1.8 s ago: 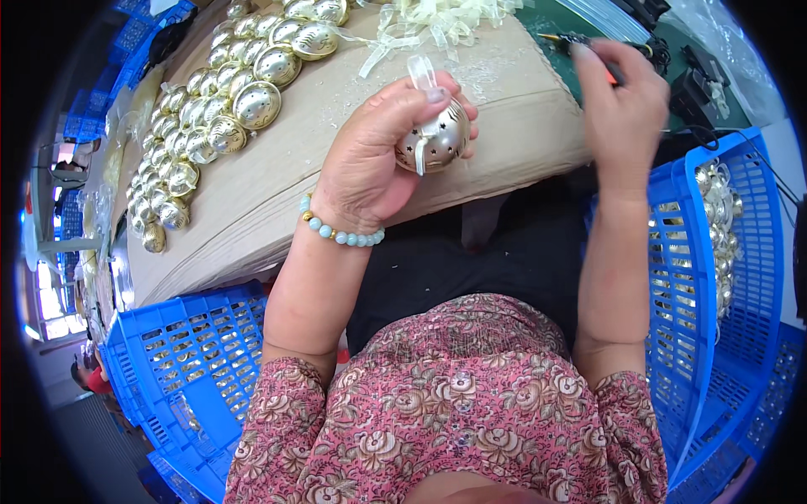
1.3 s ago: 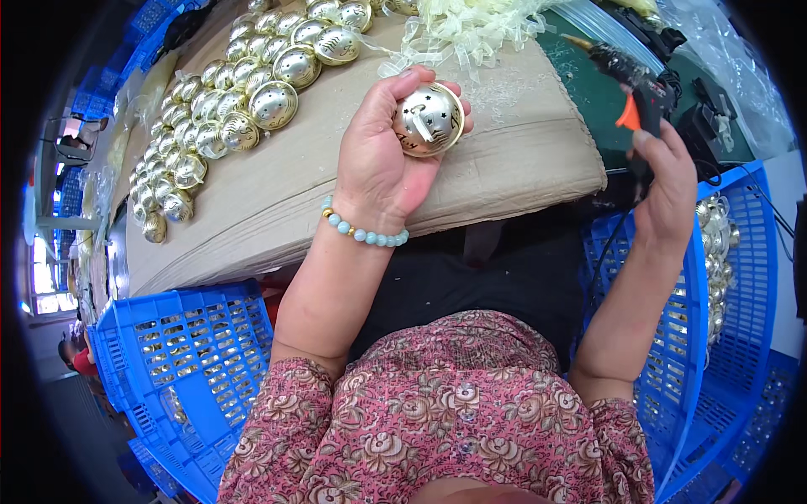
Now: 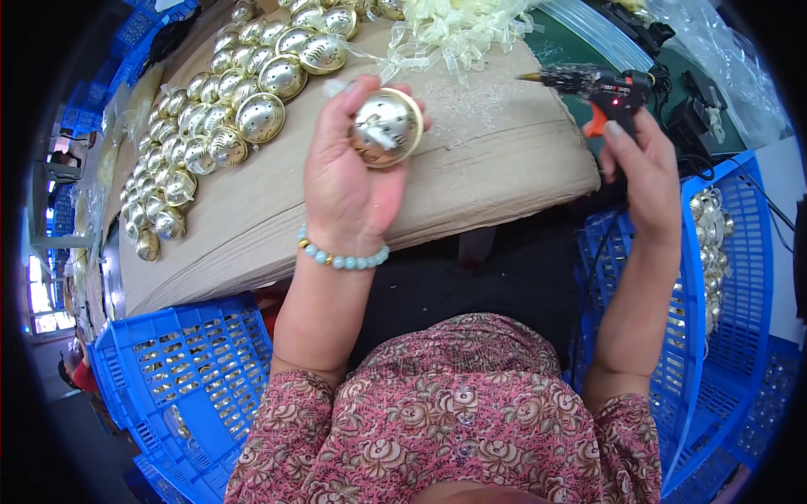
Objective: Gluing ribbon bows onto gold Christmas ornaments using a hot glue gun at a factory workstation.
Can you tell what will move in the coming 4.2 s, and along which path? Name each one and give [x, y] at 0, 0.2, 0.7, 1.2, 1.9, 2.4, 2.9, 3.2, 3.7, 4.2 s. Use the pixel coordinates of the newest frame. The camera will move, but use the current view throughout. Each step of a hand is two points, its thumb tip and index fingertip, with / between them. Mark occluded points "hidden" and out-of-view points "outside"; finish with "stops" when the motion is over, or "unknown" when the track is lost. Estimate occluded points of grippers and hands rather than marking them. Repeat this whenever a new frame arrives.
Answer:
black hot glue gun with orange trigger: [605, 91] [610, 89] [619, 99] stops
gold bell ornament: [385, 127] [338, 144] [317, 163] [399, 169] [433, 161] [422, 156] [434, 166] [433, 172] [434, 164] [436, 162]
sheer cream ribbon bow: hidden hidden [424, 55] [457, 100] [496, 182] [452, 154] [444, 153] [445, 164] [438, 155] [459, 155]
left hand: [352, 88]/[372, 82] [298, 115]/[321, 105] [283, 133]/[308, 119] [379, 122]/[418, 111] [409, 99]/[441, 111] [415, 112]/[442, 106] [409, 126]/[430, 113] [403, 123]/[431, 120] [398, 120]/[438, 112] [382, 116]/[434, 103]
right hand: [611, 124]/[596, 109] [620, 88]/[633, 101] [442, 56]/[446, 51] [498, 141]/[487, 130] [509, 168]/[495, 159] [458, 141]/[456, 131] [454, 136]/[457, 131] [448, 138]/[454, 143] [485, 174]/[497, 129] [482, 159]/[486, 141]

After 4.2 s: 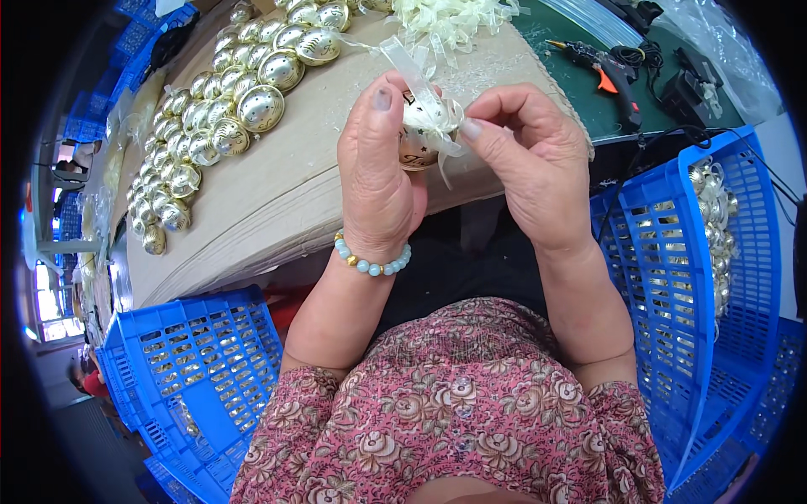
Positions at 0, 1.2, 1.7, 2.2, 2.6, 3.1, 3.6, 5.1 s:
gold bell ornament: [421, 132] [435, 156] [425, 143] [429, 145] [488, 139] hidden hidden hidden
gold bell ornament: [260, 108] [260, 108] [260, 108] [260, 108] [260, 108] [226, 127] [359, 86] [411, 114]
sheer cream ribbon bow: [443, 125] [440, 144] [433, 132] [434, 130] [496, 104] hidden hidden hidden
left hand: [365, 91]/[417, 79] [407, 123]/[435, 97] [410, 110]/[418, 93] [411, 116]/[419, 106] [395, 102]/[449, 84] [272, 113]/[257, 80] [296, 62]/[365, 48] [401, 73]/[426, 71]
right hand: [466, 127]/[468, 110] [452, 125]/[460, 124] [511, 144]/[510, 119] [489, 158]/[470, 135] [477, 175]/[548, 69] [764, 215]/[772, 215] [410, 59]/[408, 30] [599, 71]/[629, 72]

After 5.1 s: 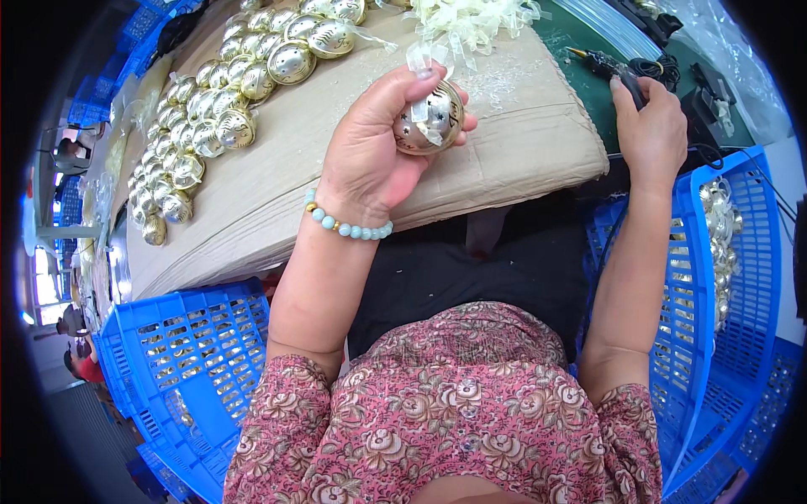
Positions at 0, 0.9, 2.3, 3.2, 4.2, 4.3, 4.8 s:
black hot glue gun with orange trigger: [620, 76] [558, 99] [626, 85] stops
gold bell ornament: [427, 117] [402, 107] [339, 134] [409, 136] [401, 131] [400, 131] [413, 140]
sheer cream ribbon bow: hidden hidden hidden hidden [440, 130] [441, 130] [418, 123]
left hand: [420, 73]/[445, 72] [376, 68]/[400, 70] [315, 103]/[342, 88] [394, 92]/[422, 80] [406, 104]/[408, 80] [407, 104]/[409, 80] [387, 100]/[412, 89]
right hand: [617, 82]/[646, 84] [565, 139]/[548, 103] [456, 60]/[463, 49] [473, 79]/[459, 64] [454, 110]/[455, 105] [453, 110]/[454, 105] [438, 104]/[435, 105]

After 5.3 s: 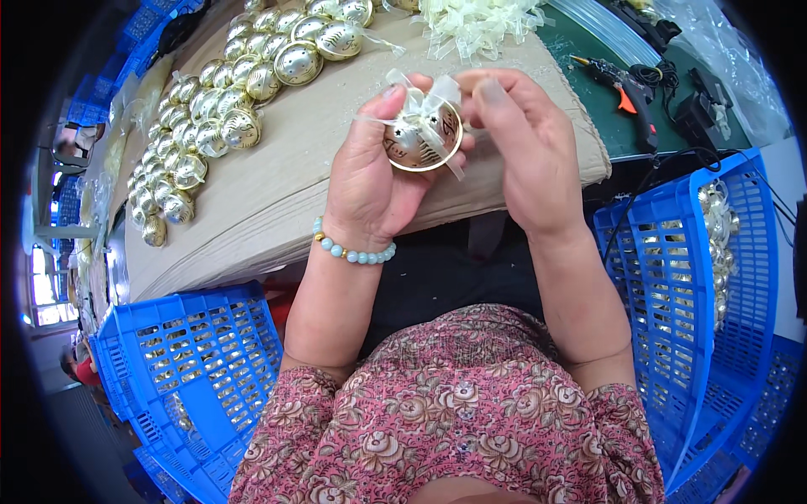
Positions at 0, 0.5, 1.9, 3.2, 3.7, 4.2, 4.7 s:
black hot glue gun with orange trigger: [628, 92] [628, 92] [628, 92] [622, 85] [619, 89] [576, 90] [573, 95]
gold bell ornament: [422, 134] [736, 195] hidden hidden hidden hidden hidden
gold bell ornament: [339, 39] [333, 43] [464, 139] [419, 106] [421, 99] [437, 101] [448, 101]
sheer cream ribbon bow: [422, 113] [742, 173] hidden hidden hidden hidden hidden
left hand: [385, 89]/[433, 91] [320, 25]/[316, 22] [453, 106]/[492, 105] [383, 68]/[421, 60] [383, 66]/[427, 58] [399, 66]/[441, 61] [411, 65]/[451, 62]
right hand: [466, 101]/[453, 87] [725, 187]/[755, 190] [488, 59]/[493, 50] [624, 98]/[645, 97] [634, 131]/[624, 102] [597, 136]/[572, 92] [591, 135]/[568, 104]

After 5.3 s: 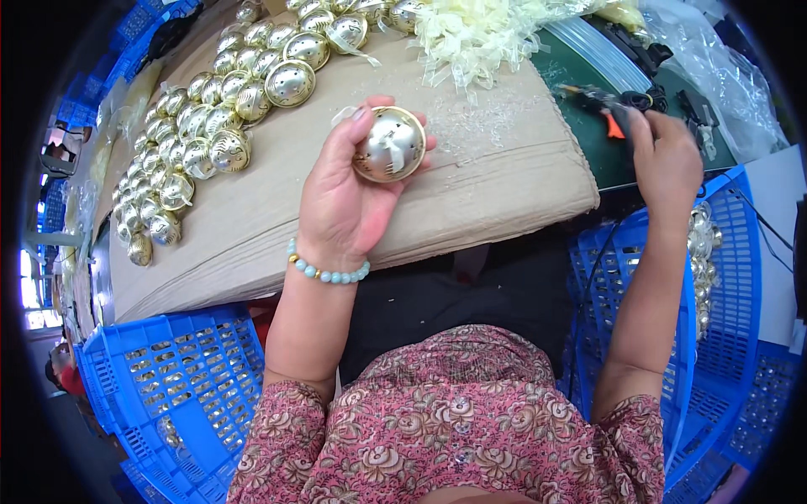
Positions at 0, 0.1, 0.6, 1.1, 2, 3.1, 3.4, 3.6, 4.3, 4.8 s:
gold bell ornament: [387, 144] [374, 148] [358, 162] [448, 194] [468, 188] [445, 179] [446, 186] [448, 179] [717, 244] hidden
gold bell ornament: [290, 83] [290, 83] [290, 83] [290, 83] [290, 83] [290, 83] [290, 83] [290, 83] [292, 79] [368, 93]
sheer cream ribbon bow: hidden hidden [485, 92] [528, 134] [531, 163] [460, 160] [455, 165] [453, 161] [723, 220] hidden
left hand: [357, 114]/[387, 104] [341, 119]/[372, 107] [323, 129]/[362, 117] [415, 141]/[469, 138] [442, 135]/[486, 138] [424, 136]/[449, 126] [418, 134]/[449, 133] [420, 131]/[460, 136] [299, 82]/[290, 60] [322, 57]/[380, 58]
right hand: [631, 114]/[637, 116] [602, 95]/[609, 88] [507, 94]/[509, 84] [561, 142]/[549, 132] [530, 173]/[531, 157] [474, 159]/[474, 160] [473, 156]/[474, 171] [493, 141]/[489, 150] [723, 239]/[744, 242] [574, 140]/[581, 99]

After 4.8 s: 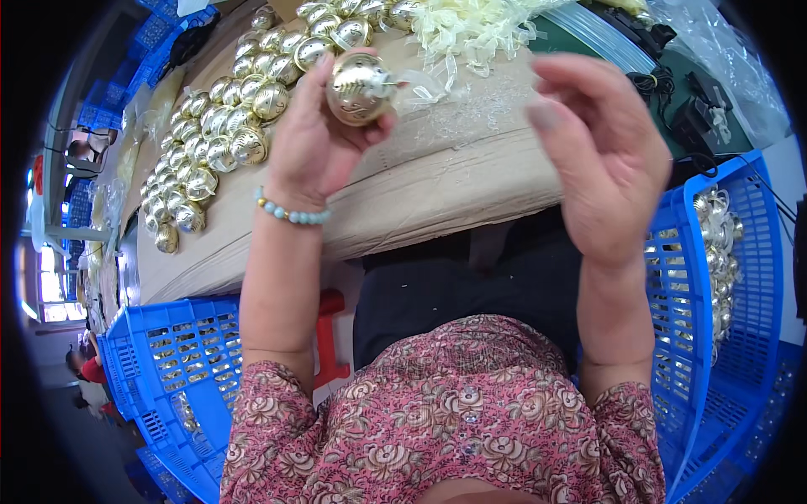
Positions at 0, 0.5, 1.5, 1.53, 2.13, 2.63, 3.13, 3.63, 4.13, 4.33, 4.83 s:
black hot glue gun with orange trigger: [613, 100] [613, 100] [613, 100] [613, 100] [628, 90] [640, 81] [554, 116] [543, 115] [547, 124] [538, 123] [533, 127]
gold bell ornament: [359, 88] [400, 129] [469, 175] [469, 175] [445, 170] [406, 137] [422, 131] [419, 124] [411, 128] [410, 131] [408, 138]
left hand: [318, 60]/[372, 56] [366, 84]/[405, 96] [442, 107]/[493, 142] [444, 108]/[495, 144] [445, 127]/[474, 130] [383, 96]/[419, 98] [397, 91]/[436, 94] [388, 86]/[428, 84] [381, 91]/[419, 90] [382, 94]/[416, 93] [379, 100]/[414, 98]
right hand: [545, 109]/[545, 67] [497, 164]/[494, 164] [489, 106]/[481, 97] [489, 101]/[480, 89] [569, 74]/[569, 67] [645, 119]/[646, 101] [570, 167]/[552, 115] [552, 158]/[540, 116] [556, 174]/[548, 124] [549, 175]/[543, 116] [544, 182]/[535, 125]

